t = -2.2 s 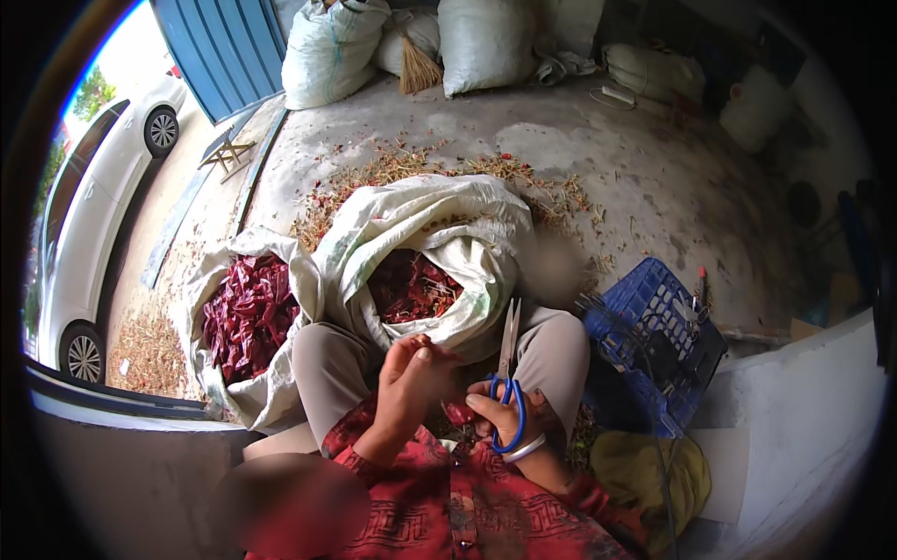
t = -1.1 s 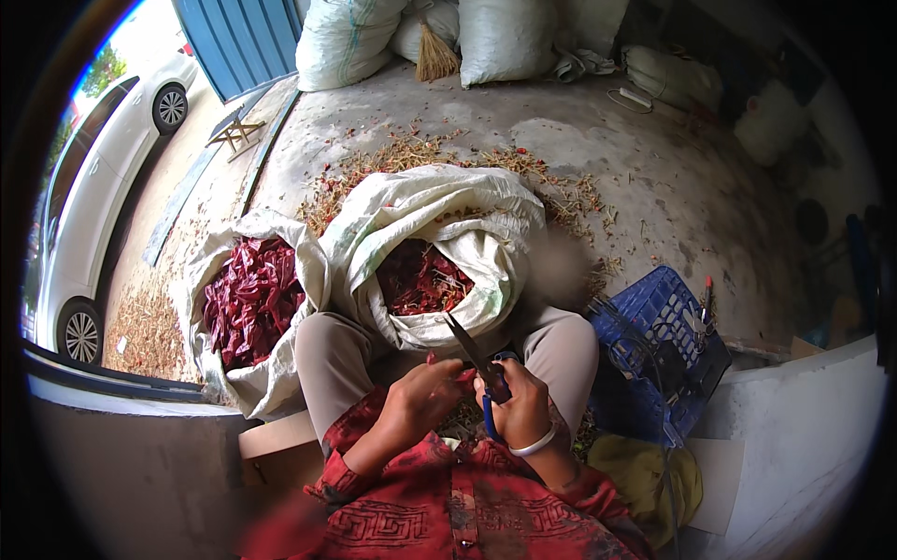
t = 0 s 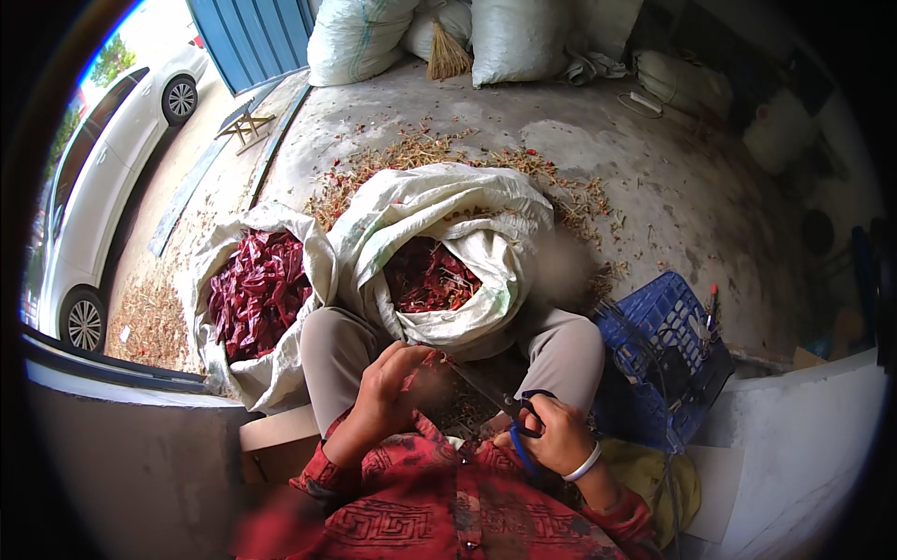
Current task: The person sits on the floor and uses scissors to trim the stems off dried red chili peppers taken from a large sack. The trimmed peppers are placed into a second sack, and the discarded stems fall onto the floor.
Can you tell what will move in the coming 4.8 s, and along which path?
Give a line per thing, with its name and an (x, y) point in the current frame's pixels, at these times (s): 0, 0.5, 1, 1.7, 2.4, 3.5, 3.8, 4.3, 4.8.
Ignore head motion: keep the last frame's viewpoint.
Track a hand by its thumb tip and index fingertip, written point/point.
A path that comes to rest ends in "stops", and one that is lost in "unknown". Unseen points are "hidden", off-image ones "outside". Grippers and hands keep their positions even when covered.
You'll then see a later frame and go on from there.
blue-handled scissors: (507, 406) (507, 409) (473, 396) (498, 402) (500, 407) (494, 417) (497, 414) (494, 423) (510, 420)
bunch of dried red chilies: (422, 365) (417, 364) (400, 346) (404, 345) (415, 360) (440, 375) (437, 378) (444, 386) (458, 393)
left hand: (429, 376)/(429, 355) (418, 396)/(432, 367) (408, 354)/(412, 347) (413, 346)/(421, 337) (420, 365)/(433, 361) (452, 385)/(454, 376) (444, 384)/(450, 374) (455, 394)/(456, 387) (472, 397)/(479, 393)
right hand: (500, 432)/(536, 419) (505, 440)/(541, 416) (460, 424)/(492, 414) (486, 431)/(512, 415) (488, 443)/(524, 422) (496, 437)/(482, 444) (477, 447)/(510, 411) (487, 438)/(508, 420) (486, 445)/(499, 436)

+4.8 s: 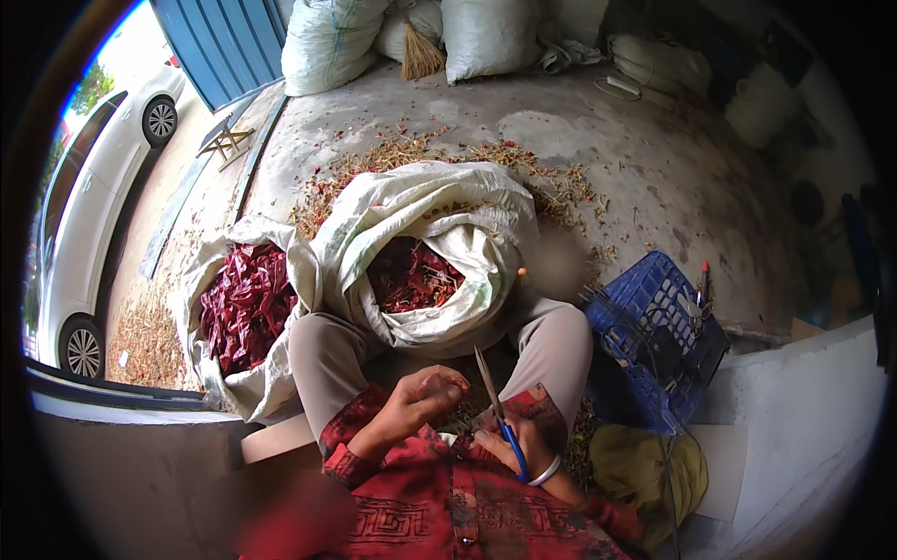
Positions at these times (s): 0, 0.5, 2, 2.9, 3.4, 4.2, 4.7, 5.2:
blue-handled scissors: (499, 412) (467, 397) (460, 386) (456, 389) (494, 362) (489, 359) (491, 359) (487, 333)
bunch of dried red chilies: (443, 388) (362, 361) (389, 368) (395, 361) (237, 299) hidden hidden hidden
bunch of dried red chilies: hidden hidden hidden hidden hidden (398, 300) (395, 269) (393, 282)
left hand: (456, 391)/(463, 387) (381, 367)/(389, 357) (407, 378)/(412, 367) (416, 369)/(416, 364) (249, 300)/(225, 280) (403, 319)/(398, 309) (404, 272)/(399, 271) (400, 285)/(404, 285)
right hand: (476, 439)/(490, 429) (453, 419)/(474, 387) (442, 420)/(472, 379) (440, 406)/(474, 391) (476, 382)/(500, 376) (471, 374)/(491, 370) (471, 370)/(494, 372) (466, 348)/(472, 354)

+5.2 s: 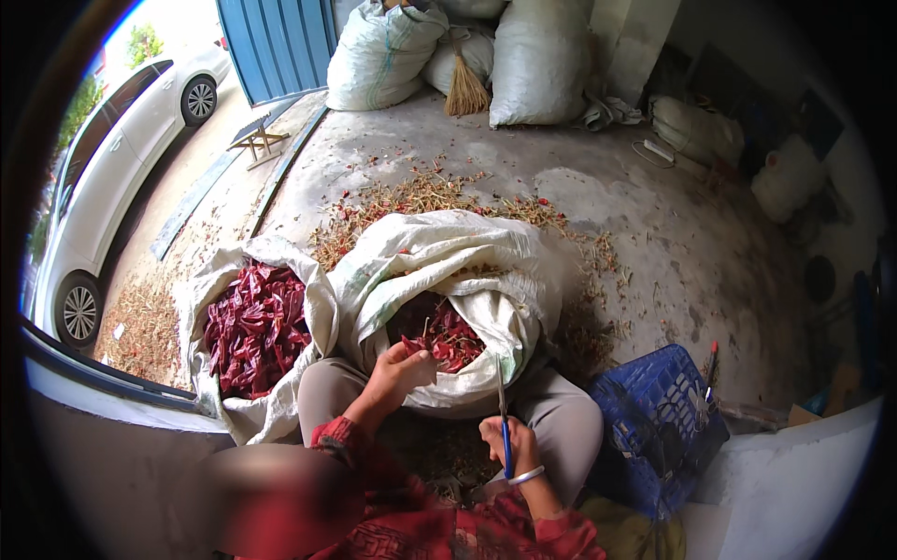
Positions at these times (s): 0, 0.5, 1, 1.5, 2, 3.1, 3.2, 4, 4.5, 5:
blue-handled scissors: (503, 412) (533, 414) (518, 431) (529, 432) (497, 460) (480, 490) (480, 495) (506, 491) (500, 485) (482, 484)
bunch of dried red chilies: (418, 349) (464, 425) (457, 441) (463, 446) (444, 441) (437, 452) (439, 451) (412, 461) (414, 452) (431, 456)
left hand: (424, 353)/(428, 352) (441, 426)/(450, 412) (448, 436)/(459, 432) (458, 458)/(467, 435) (455, 456)/(458, 439) (447, 468)/(448, 456) (448, 470)/(450, 458) (430, 471)/(430, 457) (427, 458)/(422, 449) (440, 465)/(440, 453)
right hand: (481, 425)/(485, 428) (502, 428)/(493, 425) (483, 446)/(475, 437) (493, 445)/(487, 439) (469, 472)/(486, 456) (472, 510)/(473, 504) (484, 507)/(477, 505) (503, 508)/(539, 499) (493, 503)/(529, 493) (459, 512)/(487, 500)

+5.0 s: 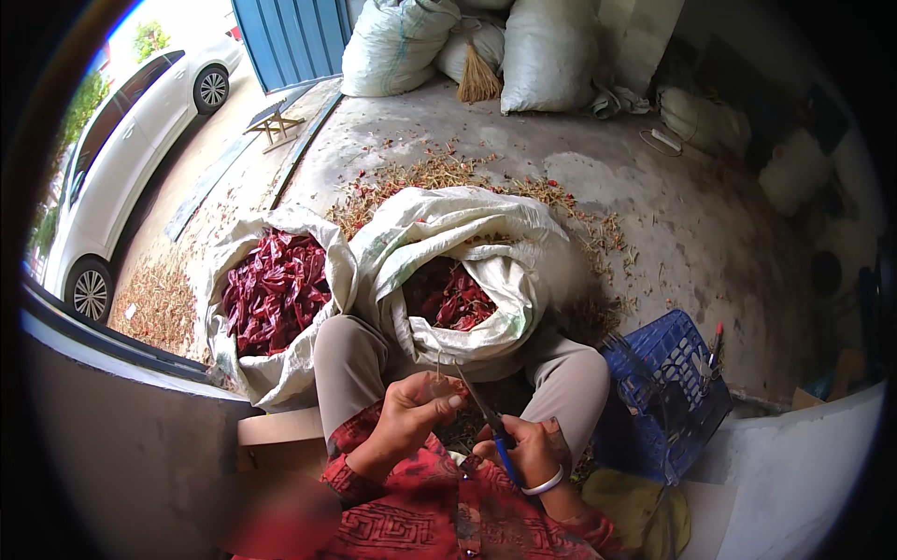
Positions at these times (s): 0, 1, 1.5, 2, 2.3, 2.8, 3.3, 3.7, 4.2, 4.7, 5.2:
blue-handled scissors: (495, 424) (511, 421) (514, 409) (505, 423) (507, 422) (505, 425) (490, 436) (504, 433) (498, 439) stops
bunch of dried red chilies: (447, 388) (436, 376) (452, 386) (445, 388) (454, 387) (449, 397) (457, 399) (461, 408) (466, 414) (471, 420) (470, 421)
left hand: (455, 396)/(456, 386) (439, 388)/(445, 372) (456, 401)/(458, 384) (452, 400)/(457, 386) (459, 404)/(464, 393) (461, 410)/(457, 404) (458, 396)/(463, 401) (466, 412)/(470, 414) (474, 418)/(475, 421) (482, 418)/(481, 429) (476, 414)/(477, 424)
right hand: (471, 451)/(498, 443) (501, 443)/(541, 434) (485, 432)/(507, 427) (486, 444)/(522, 431) (487, 446)/(530, 438) (488, 450)/(525, 438) (488, 460)/(479, 464) (481, 471)/(508, 431) (478, 473)/(505, 440) (480, 469)/(493, 460) (497, 457)/(489, 470)

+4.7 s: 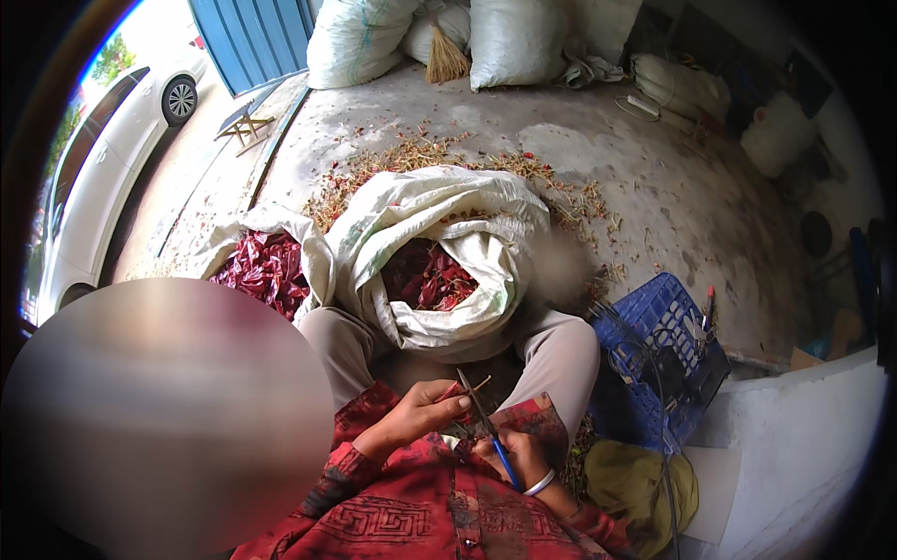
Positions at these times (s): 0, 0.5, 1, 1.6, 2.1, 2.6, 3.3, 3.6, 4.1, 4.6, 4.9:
blue-handled scissors: (489, 427) (492, 421) (489, 410) (491, 407) (472, 380) (456, 358) (470, 372) (470, 377) (491, 361) (498, 367) (498, 365)
bunch of dried red chilies: (457, 402) (457, 403) (264, 324) (260, 321) hidden hidden hidden hidden hidden hidden hidden
left hand: (468, 399)/(469, 411) (461, 395)/(464, 406) (247, 313)/(265, 302) (243, 324)/(267, 308) (329, 321)/(365, 307) (382, 345)/(410, 348) (289, 337)/(285, 338) (274, 318)/(283, 319) (418, 306)/(419, 301) (434, 304)/(416, 290) (419, 284)/(418, 279)
right hand: (473, 451)/(487, 441) (488, 438)/(483, 452) (488, 423)/(478, 441) (483, 419)/(477, 437) (447, 400)/(455, 401) (430, 375)/(437, 383) (446, 392)/(454, 398) (446, 392)/(452, 399) (471, 373)/(472, 382) stops

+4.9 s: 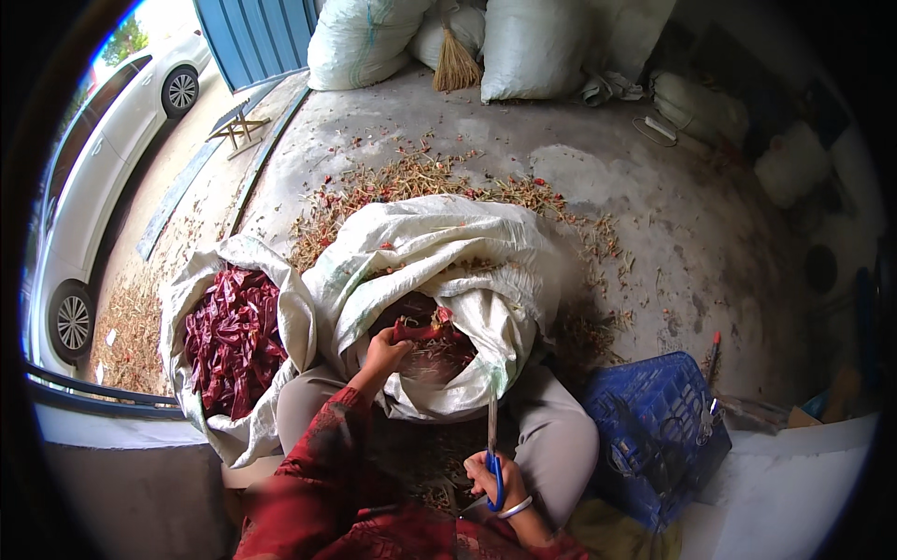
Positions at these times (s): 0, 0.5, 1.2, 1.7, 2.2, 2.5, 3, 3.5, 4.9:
blue-handled scissors: (492, 451) (491, 452) (470, 494) (467, 534) (480, 528) (480, 532) (473, 542) (481, 538) (484, 523)
long-stemmed dried red chili: (416, 332) (392, 353) (425, 474) (435, 506) (430, 517) (429, 522) (439, 528) (436, 528) (465, 521)
left hand: (411, 342)/(410, 334) (401, 364)/(404, 348) (434, 483)/(434, 474) (443, 521)/(447, 515) (441, 530)/(433, 529) (442, 534)/(434, 530) (443, 542)/(454, 535) (435, 532)/(441, 526) (472, 522)/(465, 526)
right hand: (469, 461)/(470, 466) (465, 466)/(467, 466) (449, 517)/(486, 505) (500, 539)/outside outside/(487, 523) (462, 549)/(495, 533) outside outside/(493, 538) (491, 534)/(503, 529)

